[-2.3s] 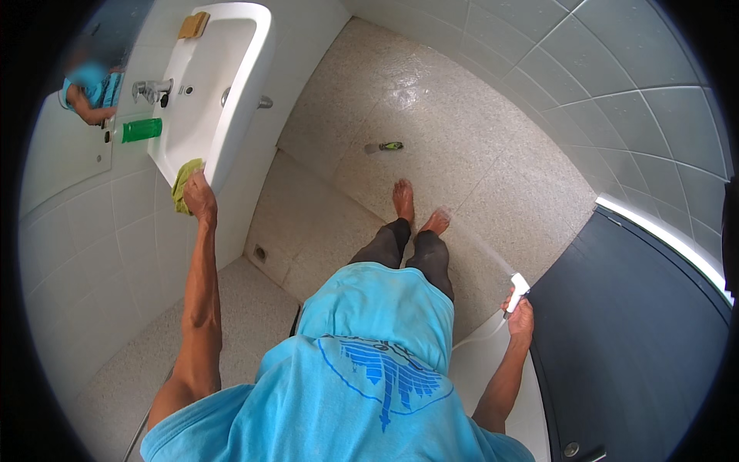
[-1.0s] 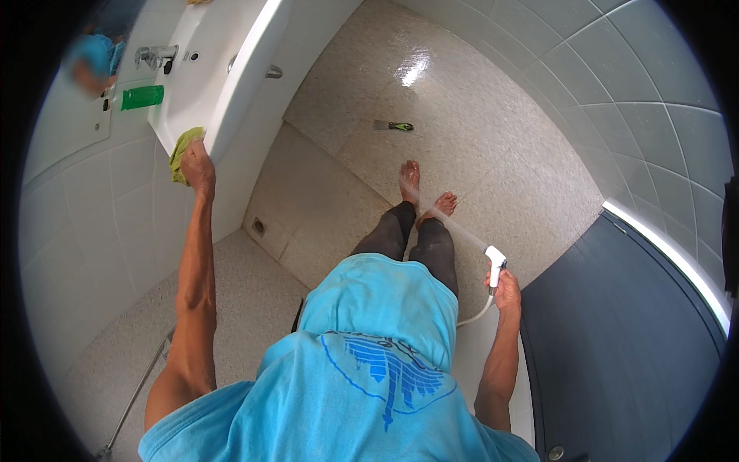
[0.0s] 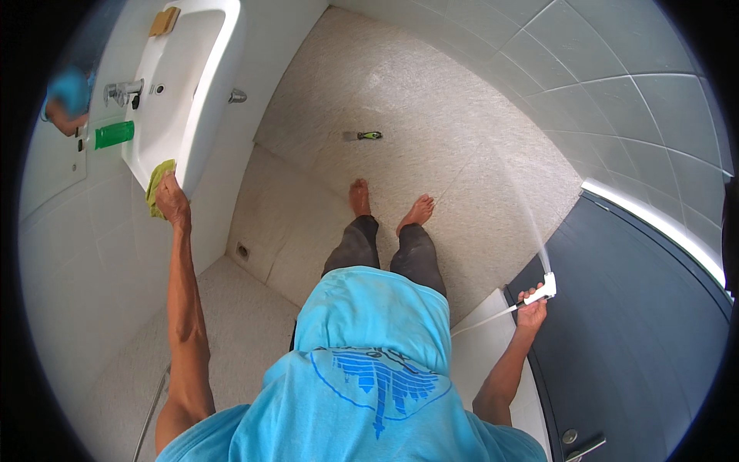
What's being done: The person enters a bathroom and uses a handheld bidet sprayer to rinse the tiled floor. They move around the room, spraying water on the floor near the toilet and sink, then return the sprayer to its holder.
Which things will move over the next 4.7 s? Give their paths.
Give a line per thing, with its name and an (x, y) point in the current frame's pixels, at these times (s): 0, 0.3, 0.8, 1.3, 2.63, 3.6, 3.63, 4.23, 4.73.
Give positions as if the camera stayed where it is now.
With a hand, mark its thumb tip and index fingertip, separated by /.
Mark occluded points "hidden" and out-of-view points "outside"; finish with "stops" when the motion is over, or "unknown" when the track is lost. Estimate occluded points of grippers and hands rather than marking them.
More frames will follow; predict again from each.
white handheld bidet sprayer: (543, 291) (533, 288) (530, 287) (527, 283) (490, 260) (487, 260) (488, 260) (523, 267) (538, 313)
right hand: (548, 299)/(540, 284) (539, 300)/(530, 281) (535, 299)/(525, 281) (531, 296)/(521, 276) (498, 271)/(483, 261) (492, 266)/(483, 263) (492, 265)/(482, 262) (526, 275)/(519, 267) (540, 328)/(534, 304)

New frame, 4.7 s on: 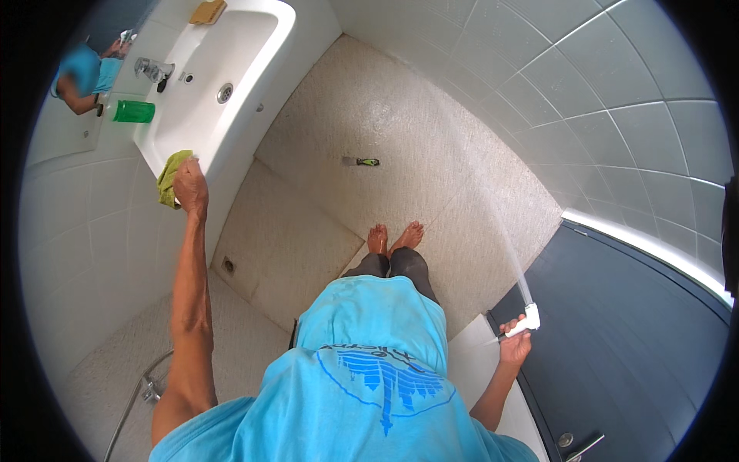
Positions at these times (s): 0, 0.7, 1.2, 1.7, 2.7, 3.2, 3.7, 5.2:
white handheld bidet sprayer: (527, 322) (514, 315) (511, 319) (507, 319) (517, 323) (499, 315) (481, 302) (456, 286)
right hand: (530, 335)/(523, 315) (516, 329)/(509, 309) (512, 335)/(505, 313) (509, 334)/(502, 313) (519, 338)/(512, 316) (506, 331)/(495, 311) (492, 314)/(480, 301) (468, 294)/(454, 283)

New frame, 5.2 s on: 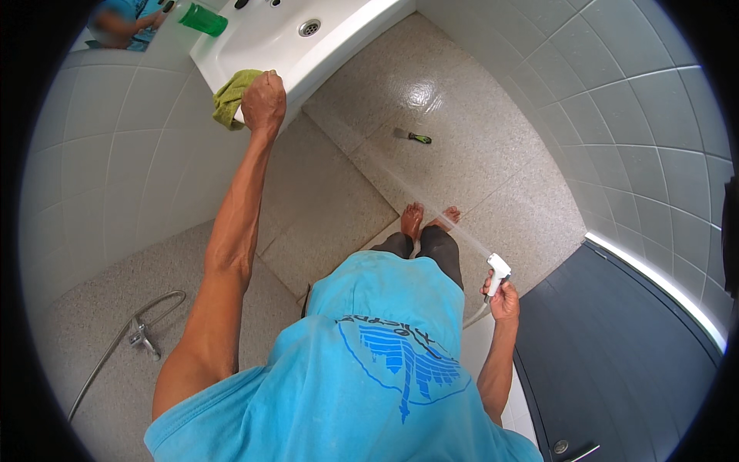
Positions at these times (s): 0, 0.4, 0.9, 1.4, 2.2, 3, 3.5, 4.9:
white handheld bidet sprayer: (498, 273) (501, 277) (495, 276) (501, 282) (484, 292) (541, 326) (548, 339) (518, 348)
left hand: (274, 73)/(273, 84) (275, 72)/(273, 83) (274, 71)/(273, 83) (273, 72)/(272, 82) (268, 74)/(263, 84) (268, 73)/(265, 85) (265, 72)/(260, 86) (267, 72)/(252, 87)
right hand: (509, 282)/(495, 270) (509, 282)/(498, 278) (500, 283)/(491, 280) (504, 290)/(498, 287) (485, 298)/(480, 297) (537, 332)/(538, 323) (541, 344)/(542, 338) (519, 349)/(517, 349)

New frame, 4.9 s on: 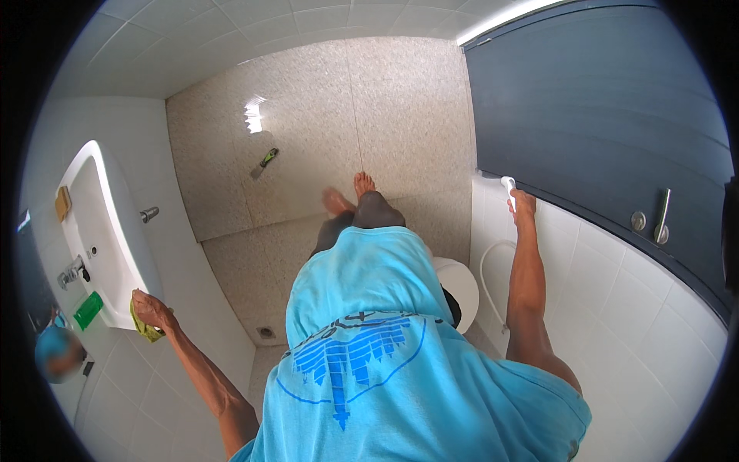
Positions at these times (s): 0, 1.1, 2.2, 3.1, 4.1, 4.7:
white handheld bidet sprayer: (510, 189) (503, 177) (482, 173) (449, 187) (510, 184) (538, 217)
left hand: (136, 290)/(145, 303) (140, 293)/(144, 305) (138, 292)/(145, 306) (137, 293)/(147, 301) (137, 290)/(145, 291) (140, 287)/(145, 287)
right hand: (512, 189)/(511, 190) (504, 181)/(502, 181) (484, 174)/(482, 177) (452, 188)/(451, 189) (522, 195)/(503, 179) (545, 229)/(530, 212)

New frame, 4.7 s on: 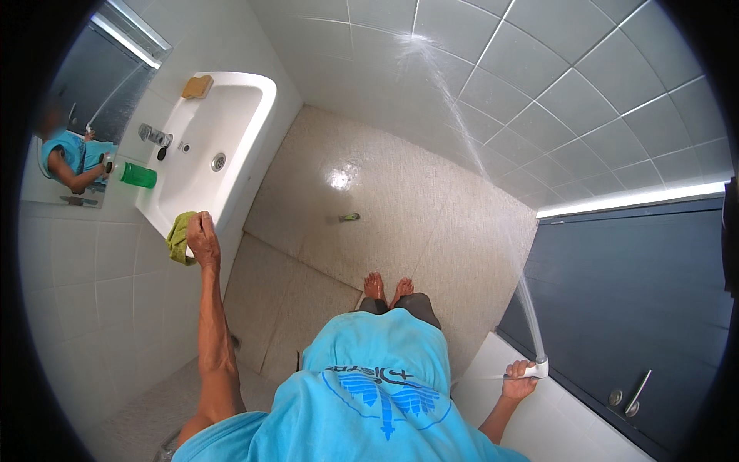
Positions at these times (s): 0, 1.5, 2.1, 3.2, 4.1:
white handheld bidet sprayer: (536, 371) (480, 319) (477, 315) (469, 313) (456, 340)
left hand: (204, 214)/(206, 218) (305, 331)/(303, 329) (304, 333)/(304, 333) (307, 334)/(306, 333) (326, 299)/(322, 301)
right hand: (537, 381)/(532, 365) (493, 325)/(477, 321) (491, 320)/(472, 316) (477, 313)/(467, 315) (462, 346)/(459, 349)

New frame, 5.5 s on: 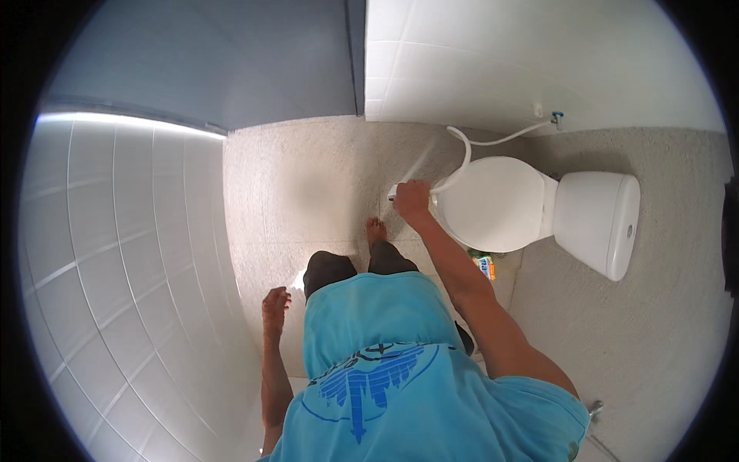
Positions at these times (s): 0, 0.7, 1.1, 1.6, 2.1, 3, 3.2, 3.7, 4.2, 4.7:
white handheld bidet sprayer: (395, 194) (423, 180) (424, 180) (422, 181) (413, 180) (392, 215) (390, 221) (381, 233) (388, 242) (387, 246)
left hand: (284, 292)/(287, 290) (256, 247)/(258, 246) (242, 222)/(244, 221) (240, 215)/(243, 214) (240, 210)/(241, 209) (238, 200)/(240, 199) (240, 193)/(242, 192) (238, 185)/(240, 183) (264, 171)/(267, 171) (260, 171)/(262, 169)
right hand: (400, 197)/(405, 193) (404, 185)/(407, 184) (406, 185)/(410, 184) (403, 182)/(408, 181) (392, 182)/(398, 182) (374, 214)/(378, 216) (373, 219)/(376, 221) (367, 237)/(370, 237) (377, 246)/(380, 249) (381, 250)/(384, 250)

